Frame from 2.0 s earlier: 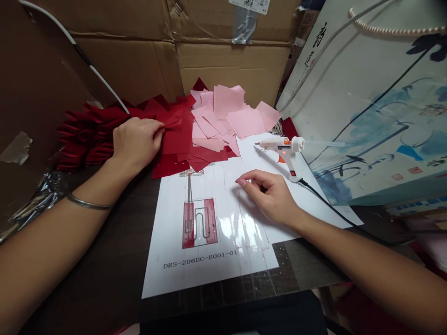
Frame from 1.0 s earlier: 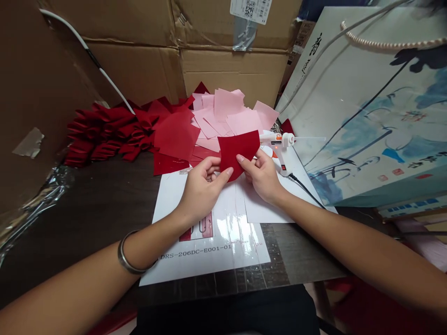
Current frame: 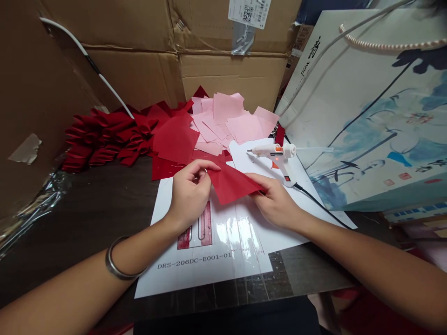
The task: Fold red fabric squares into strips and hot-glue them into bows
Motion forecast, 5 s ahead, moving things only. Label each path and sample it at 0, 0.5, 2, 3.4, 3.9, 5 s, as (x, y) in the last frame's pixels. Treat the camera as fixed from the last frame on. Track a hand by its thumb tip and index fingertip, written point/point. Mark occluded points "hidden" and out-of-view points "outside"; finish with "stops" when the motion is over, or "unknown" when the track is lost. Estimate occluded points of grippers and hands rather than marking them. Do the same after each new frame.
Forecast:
left hand: (209, 176)/(220, 170) (217, 166)/(222, 163) (219, 173)/(213, 150) (222, 187)/(224, 180) (229, 190)/(232, 180) (233, 199)/(240, 194)
right hand: (247, 189)/(229, 181) (263, 184)/(244, 161) (251, 174)/(247, 173) (240, 205)/(231, 196) (238, 209)/(237, 206) (248, 195)/(241, 193)

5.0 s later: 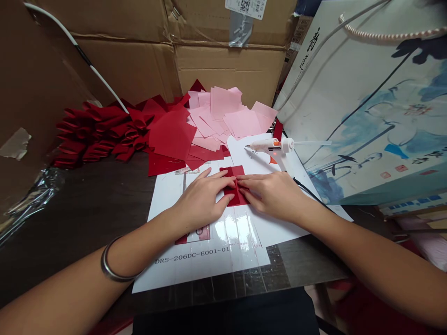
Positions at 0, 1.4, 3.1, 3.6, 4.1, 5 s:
left hand: (231, 195)/(237, 189) (232, 197)/(233, 185) (238, 201)/(233, 185) (239, 207)/(234, 185) (240, 205)/(235, 182) (238, 205)/(238, 175)
right hand: (246, 190)/(238, 188) (232, 208)/(232, 201) unknown

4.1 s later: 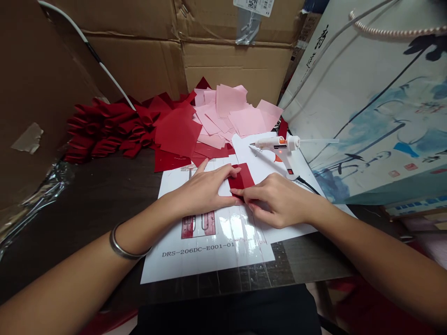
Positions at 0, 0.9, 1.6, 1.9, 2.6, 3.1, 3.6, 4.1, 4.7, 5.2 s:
white hot glue gun: (281, 146) (281, 146) (281, 146) (281, 146) (281, 146) (281, 146) (281, 146) (281, 146) (279, 144) (272, 152)
left hand: (245, 201)/(240, 179) (243, 201)/(243, 172) (239, 185)/(242, 179) (245, 198)/(244, 181) (226, 182)/(239, 165) (229, 179)/(237, 163) (239, 187)/(243, 175) (237, 186)/(243, 180) (236, 191)/(238, 173) (237, 190)/(236, 176)
right hand: (254, 207)/(248, 210) (246, 198)/(243, 202) (256, 217)/(246, 217) (241, 201)/(236, 191) (239, 214)/(234, 192) (239, 219)/(233, 189) (266, 170)/(282, 181) (277, 156)/(297, 169) (275, 152)/(274, 162) (269, 159)/(278, 168)

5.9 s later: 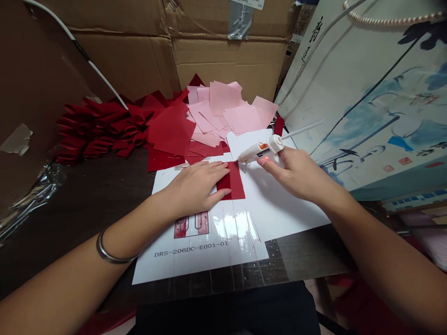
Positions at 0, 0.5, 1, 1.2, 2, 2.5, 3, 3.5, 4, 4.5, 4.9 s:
white hot glue gun: (263, 150) (263, 151) (263, 150) (263, 150) (265, 154) (275, 164) (271, 167) (271, 165) (269, 162) (266, 163) (269, 153)
right hand: (260, 159)/(271, 167) (260, 159)/(271, 167) (260, 160)/(270, 166) (261, 160)/(270, 166) (261, 163)/(281, 175) (270, 174)/(284, 182) (268, 177)/(297, 183) (267, 176)/(297, 180) (266, 173)/(292, 179) (263, 175)/(283, 178) (266, 164)/(281, 172)

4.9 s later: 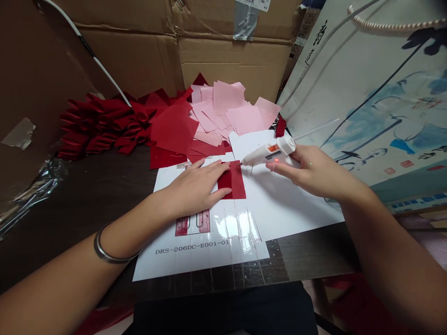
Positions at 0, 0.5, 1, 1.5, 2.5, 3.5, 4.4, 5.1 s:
red fabric piece: (232, 180) (232, 180) (232, 180) (231, 179) (226, 178) stops
white hot glue gun: (272, 153) (275, 142) stops
left hand: (230, 189)/(231, 167) (230, 188)/(231, 169) (230, 189)/(231, 172) (231, 189)/(232, 173) (222, 187)/(227, 173) (218, 186)/(217, 176) (219, 187)/(220, 173) (215, 185)/(217, 174)
right hand: (268, 164)/(283, 172) (272, 155)/(276, 157) (252, 165)/(247, 176) (250, 163)/(245, 171) (238, 181)/(228, 172) (236, 181)/(230, 170) (234, 184)/(224, 168) (228, 190)/(220, 173)

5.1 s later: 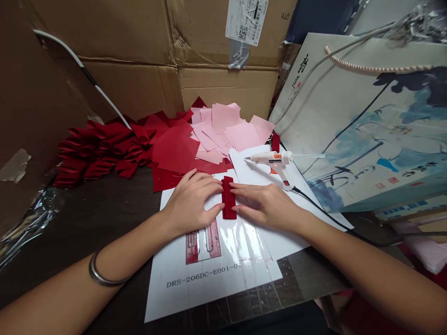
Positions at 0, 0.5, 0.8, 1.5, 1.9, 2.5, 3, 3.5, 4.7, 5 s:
red fabric piece: (229, 197) (229, 198) (228, 198) (230, 198) (229, 198) (230, 199) (232, 182) (235, 184) (240, 192) (240, 193)
left hand: (222, 204)/(223, 193) (218, 201)/(223, 193) (214, 200)/(226, 187) (223, 201)/(229, 191) (226, 204)/(228, 192) (226, 205)/(227, 189) (231, 192)/(231, 187) (239, 206)/(239, 211) (240, 213)/(238, 222) (239, 210)/(237, 219)
right hand: (236, 210)/(226, 193) (236, 211)/(227, 192) (235, 211)/(226, 194) (238, 214)/(228, 210) (238, 233)/(228, 216) (237, 191)/(239, 193) (233, 179)/(241, 185) (239, 173)/(242, 178) (244, 173)/(245, 177) (240, 176)/(244, 188)

